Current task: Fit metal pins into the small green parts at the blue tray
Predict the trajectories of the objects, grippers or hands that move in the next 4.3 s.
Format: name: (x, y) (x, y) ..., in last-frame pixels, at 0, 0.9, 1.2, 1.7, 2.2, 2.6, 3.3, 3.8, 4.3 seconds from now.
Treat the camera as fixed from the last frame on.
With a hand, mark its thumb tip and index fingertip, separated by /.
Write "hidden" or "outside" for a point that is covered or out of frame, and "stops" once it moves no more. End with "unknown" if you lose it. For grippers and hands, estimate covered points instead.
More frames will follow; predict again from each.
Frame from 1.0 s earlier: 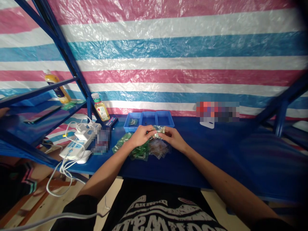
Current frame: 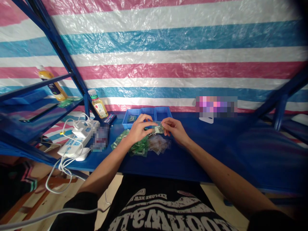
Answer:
small green plastic bag: (158, 128) (158, 128) (157, 128) (132, 115) (132, 117) stops
left hand: (155, 129)/(157, 125) (155, 127)/(157, 125) (156, 128)/(155, 127) (129, 112)/(131, 112) (140, 117)/(142, 117) (153, 127)/(154, 127) (154, 128)/(155, 127) (156, 131)/(156, 131) (155, 131)/(155, 131)
right hand: (163, 124)/(162, 125) (163, 123)/(163, 131) (161, 126)/(161, 125) (159, 128)/(160, 130) (162, 134)/(163, 133) (162, 133)/(163, 134) (161, 131)/(161, 133) (158, 132)/(157, 134) (159, 130)/(158, 131)

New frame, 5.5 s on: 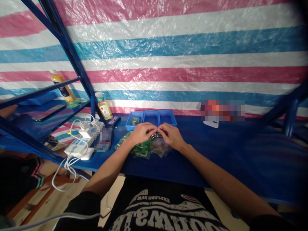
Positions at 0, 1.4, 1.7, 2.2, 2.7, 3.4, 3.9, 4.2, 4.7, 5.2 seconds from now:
small metal pin: (157, 130) (158, 128) (158, 129) (157, 127) (148, 115) hidden hidden hidden hidden hidden
small clear plastic bag: hidden hidden hidden hidden hidden hidden hidden (158, 142) (160, 131) (158, 130)
left hand: (156, 131)/(158, 131) (156, 130)/(156, 131) (156, 130)/(156, 131) (155, 128)/(155, 128) (146, 118)/(145, 117) (150, 122)/(152, 121) (151, 123)/(154, 122) (152, 123)/(154, 122) (159, 132)/(158, 131) (158, 130)/(157, 130)
right hand: (159, 130)/(158, 132) (161, 129)/(159, 125) (160, 130)/(158, 130) (162, 127)/(161, 131) (161, 129)/(158, 130) (157, 144)/(154, 143) (156, 143)/(156, 143) (155, 141)/(156, 144) (162, 129)/(161, 130) (159, 131)/(158, 133)

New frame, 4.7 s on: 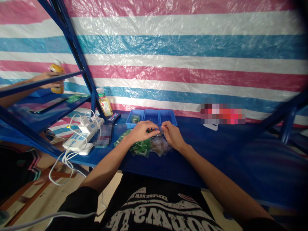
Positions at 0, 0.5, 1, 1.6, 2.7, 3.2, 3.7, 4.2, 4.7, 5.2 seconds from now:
small clear plastic bag: (161, 130) (158, 129) (157, 129) (158, 129) (158, 128) (156, 126) (157, 128) (158, 126) (167, 121) (167, 118)
left hand: (159, 131)/(159, 130) (158, 129)/(157, 129) (157, 129)/(156, 130) (157, 129)/(154, 132) (158, 129)/(159, 126) (158, 131)/(160, 123) (157, 129)/(156, 130) (155, 126)/(158, 123) (152, 123)/(155, 123) (154, 127)/(155, 126)
right hand: (162, 128)/(161, 129) (160, 130)/(158, 131) (159, 130)/(158, 129) (159, 129)/(158, 130) (160, 128)/(158, 128) (160, 128)/(158, 127) (158, 130)/(158, 129) (160, 127)/(162, 125) (166, 122)/(166, 120) (159, 132)/(161, 134)

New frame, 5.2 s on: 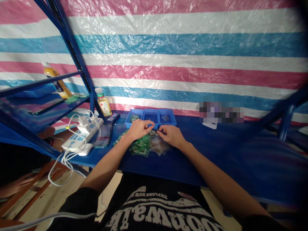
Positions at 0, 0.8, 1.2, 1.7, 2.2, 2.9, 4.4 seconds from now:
small green plastic bag: hidden (146, 132) (149, 125) (156, 124) (156, 126) (156, 129) (155, 126)
left hand: (153, 126)/(154, 125) (152, 133)/(149, 130) (152, 123)/(149, 124) (152, 122)/(151, 125) (154, 125)/(154, 125) stops
right hand: (158, 132)/(160, 133) (163, 134)/(163, 135) (159, 130)/(160, 132) (158, 128)/(160, 123) (159, 129)/(160, 130) (159, 129)/(157, 130) (159, 127)/(160, 128)

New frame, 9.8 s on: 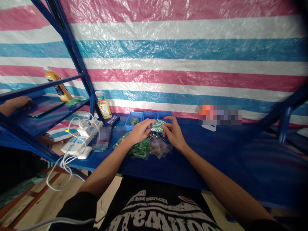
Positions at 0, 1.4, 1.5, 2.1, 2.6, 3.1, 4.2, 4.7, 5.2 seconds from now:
small green plastic bag: (158, 126) (156, 131) (156, 131) (154, 132) (155, 127) (155, 125) (136, 119) stops
left hand: (152, 129)/(157, 123) (156, 131)/(156, 131) (156, 131)/(156, 131) (151, 132)/(154, 133) (156, 130)/(153, 130) (155, 128)/(154, 122) (140, 120)/(141, 119) (151, 132)/(153, 131) (151, 135)/(153, 134)
right hand: (162, 126)/(164, 120) (161, 129)/(162, 132) (161, 129)/(161, 132) (157, 132)/(157, 132) (158, 130)/(159, 129) (158, 130)/(161, 119) (155, 135)/(155, 137) (158, 136)/(158, 137) (159, 137)/(158, 137)

